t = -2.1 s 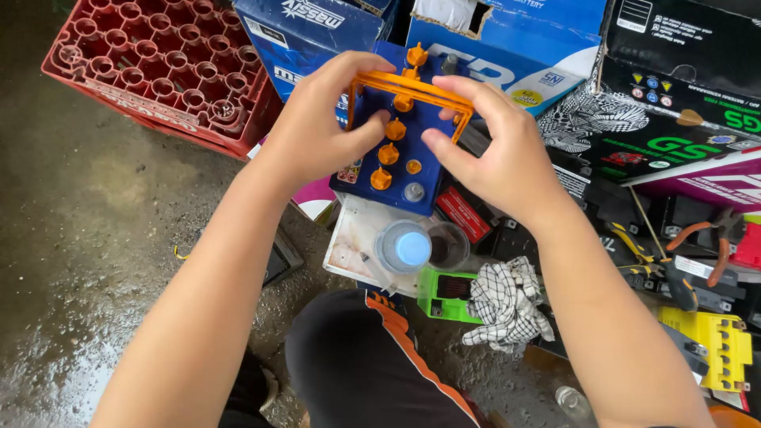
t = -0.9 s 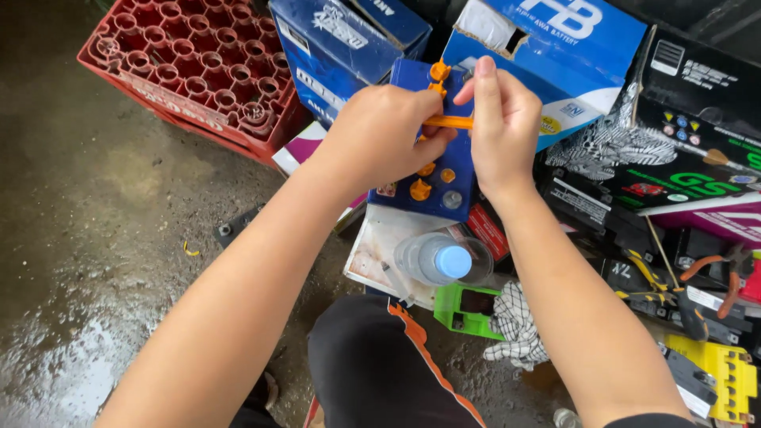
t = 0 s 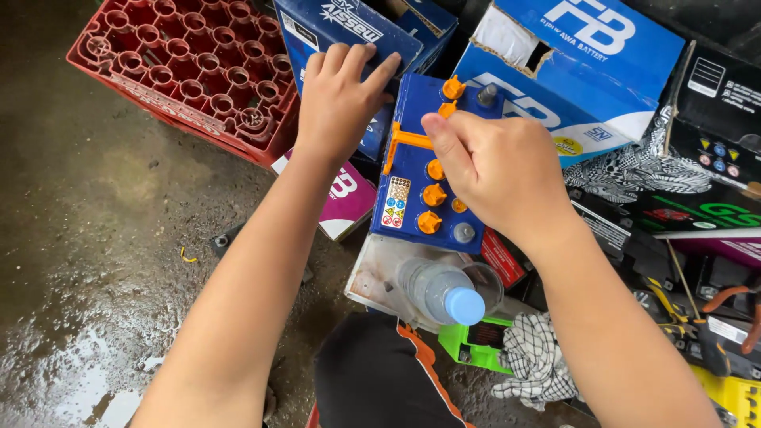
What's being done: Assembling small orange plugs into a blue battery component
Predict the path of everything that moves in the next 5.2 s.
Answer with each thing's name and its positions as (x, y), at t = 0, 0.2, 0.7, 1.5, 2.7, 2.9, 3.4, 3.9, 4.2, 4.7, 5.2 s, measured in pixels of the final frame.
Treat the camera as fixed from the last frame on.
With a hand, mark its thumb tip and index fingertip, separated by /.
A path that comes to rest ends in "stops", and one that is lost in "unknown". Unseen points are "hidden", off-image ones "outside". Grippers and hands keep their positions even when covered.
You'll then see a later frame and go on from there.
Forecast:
blue battery with orange caps and handles: (438, 160) (437, 158) (438, 160) (447, 171) (457, 138) (472, 134) (479, 131) (482, 127) (484, 124) (500, 104) (537, 82)
dark blue Massiv battery box: (357, 50) (354, 48) (349, 43) (366, 37) stops
left hand: (388, 92)/(395, 50) (382, 90)/(385, 50) (386, 80)/(381, 44) (353, 161)/(363, 117) (472, 191)/(471, 175) (509, 183)/(468, 190) (532, 141)/(467, 169) (524, 130)/(461, 165) (528, 118)/(466, 163) (533, 79)/(477, 133) (568, 66)/(510, 121)
right hand: (430, 120)/(455, 155) (428, 132)/(461, 166) (423, 151)/(457, 174) (435, 128)/(474, 172) (492, 229)/(551, 194) (462, 192)/(467, 197) (457, 182)/(479, 170) (465, 176)/(483, 158) (460, 181)/(479, 150) (476, 184)/(497, 136) (521, 180)/(545, 122)

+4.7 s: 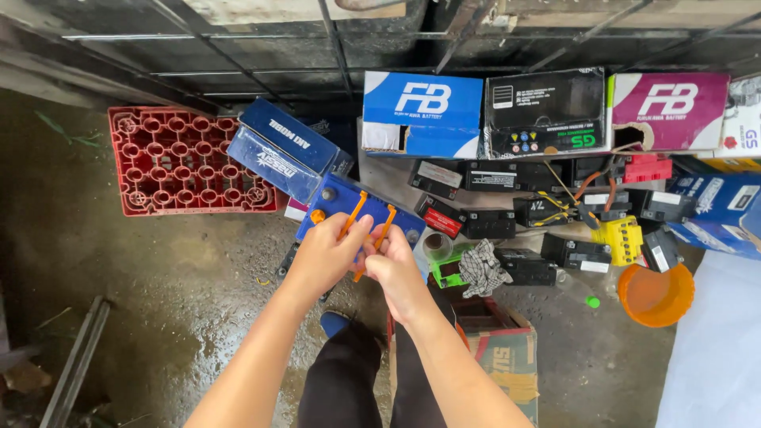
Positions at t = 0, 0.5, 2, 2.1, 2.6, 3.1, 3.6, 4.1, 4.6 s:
blue battery with orange caps and handles: (361, 228) (369, 222) (324, 392) (320, 393) (305, 374) (317, 370) (332, 368) (327, 371) (324, 365)
left hand: (366, 222)/(356, 249) (375, 218)/(365, 245) (322, 410)/(334, 409) (316, 409)/(330, 403) (302, 383)/(314, 388) (304, 378)/(320, 373) (319, 371)/(330, 367) (332, 371)/(327, 378) (315, 372)/(308, 375)
right hand: (368, 271)/(369, 237) (380, 272)/(382, 234) (355, 404)/(342, 393) (349, 398)/(337, 390) (326, 380)/(320, 369) (322, 366)/(322, 353) (338, 362)/(336, 353) (334, 332)/(329, 328) (336, 350)/(338, 337)

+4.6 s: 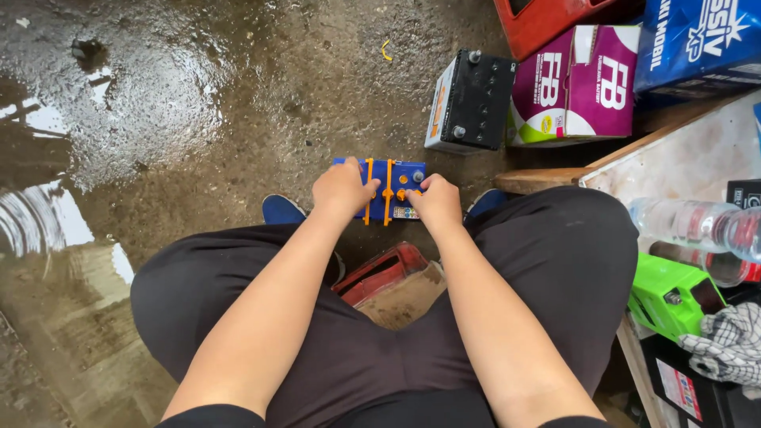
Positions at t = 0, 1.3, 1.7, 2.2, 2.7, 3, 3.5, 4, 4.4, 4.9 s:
blue battery with orange caps and handles: (379, 190) (374, 190) (377, 186) (378, 184) (378, 186) (381, 186) (378, 184) (360, 177) stops
left hand: (373, 182)/(354, 175) (396, 202)/(402, 181) (352, 165)/(351, 160) (325, 183)/(334, 147) (323, 183)/(334, 147) (345, 186)/(360, 147) (363, 180)/(366, 170) (630, 312)/(670, 302) outside outside
right hand: (407, 197)/(421, 193) (442, 170)/(450, 156) (415, 195)/(426, 180) (412, 207)/(429, 188) (418, 212)/(433, 200) (412, 198)/(422, 195) (411, 205)/(431, 188) (718, 379)/(746, 366) outside outside

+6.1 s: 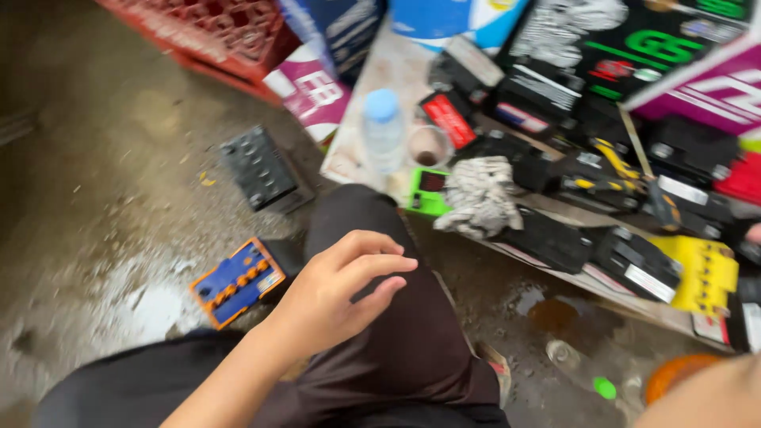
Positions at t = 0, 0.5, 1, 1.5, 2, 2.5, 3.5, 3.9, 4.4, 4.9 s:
clear water bottle with blue cap: (383, 133) (383, 133) (383, 133) (383, 133) (383, 133) (412, 109) (420, 52) stops
black and white checkered cloth: (479, 196) (479, 196) (479, 196) (479, 196) (479, 196) (479, 196) (479, 196) (479, 196) (479, 196) (492, 185)
thin tool with rust-orange handles: hidden (264, 212) (287, 240) (290, 247) (288, 245) (276, 233) (255, 218) (253, 214) (255, 209) (263, 209)
small clear plastic tube: hidden hidden hidden hidden hidden hidden (362, 154) (389, 158) (565, 84) hidden
left hand: (395, 286)/(409, 266) (222, 251)/(218, 231) (255, 248)/(255, 240) (261, 252)/(263, 246) (263, 253)/(264, 244) (248, 239)/(253, 232) (228, 221)/(234, 214) (230, 219)/(233, 209) (234, 212)/(237, 206) (243, 211)/(247, 207)

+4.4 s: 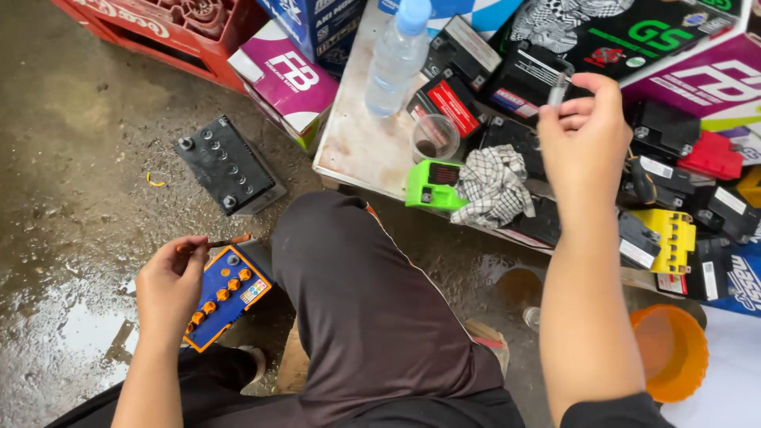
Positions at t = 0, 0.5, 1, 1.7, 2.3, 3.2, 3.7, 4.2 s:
black and white checkered cloth: (493, 185) (482, 191) (599, 200) (566, 233) (541, 231) (371, 185) (562, 58) hidden
right hand: (551, 113)/(577, 83) (470, 192)/(493, 156) (609, 190)/(645, 168) (569, 225)/(587, 208) (543, 223)/(560, 205) (366, 180)/(372, 157) (572, 32)/(604, 5) outside

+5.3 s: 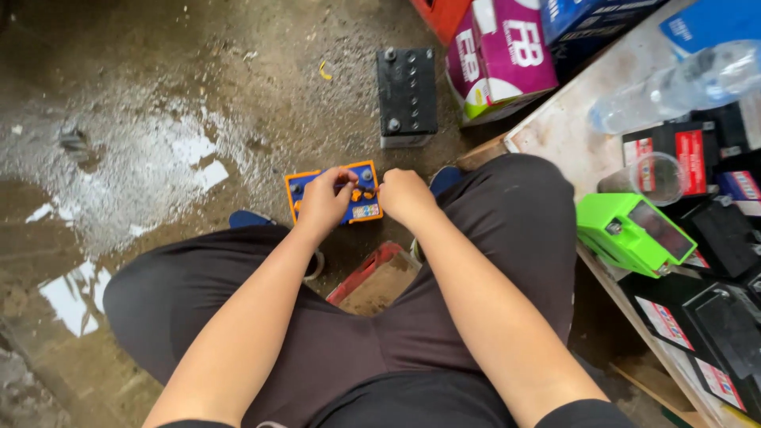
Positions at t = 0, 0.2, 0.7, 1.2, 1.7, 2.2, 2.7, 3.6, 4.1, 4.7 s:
left hand: (351, 188)/(356, 181) (352, 187)/(358, 180) (355, 192)/(361, 185) (352, 193)/(361, 177) (362, 194)/(364, 182) (355, 193)/(359, 188) (357, 199)/(359, 193) (355, 216)/(351, 203) (346, 218)/(347, 192) (352, 196)/(360, 171)
right hand: (384, 186)/(391, 192) (387, 189)/(388, 193) (392, 192)/(391, 195) (375, 199)/(381, 185) (391, 190)/(387, 190) (384, 193)/(381, 194) (384, 193)/(380, 194) (360, 195)/(378, 157) (347, 221)/(373, 152) (376, 218)/(365, 158)

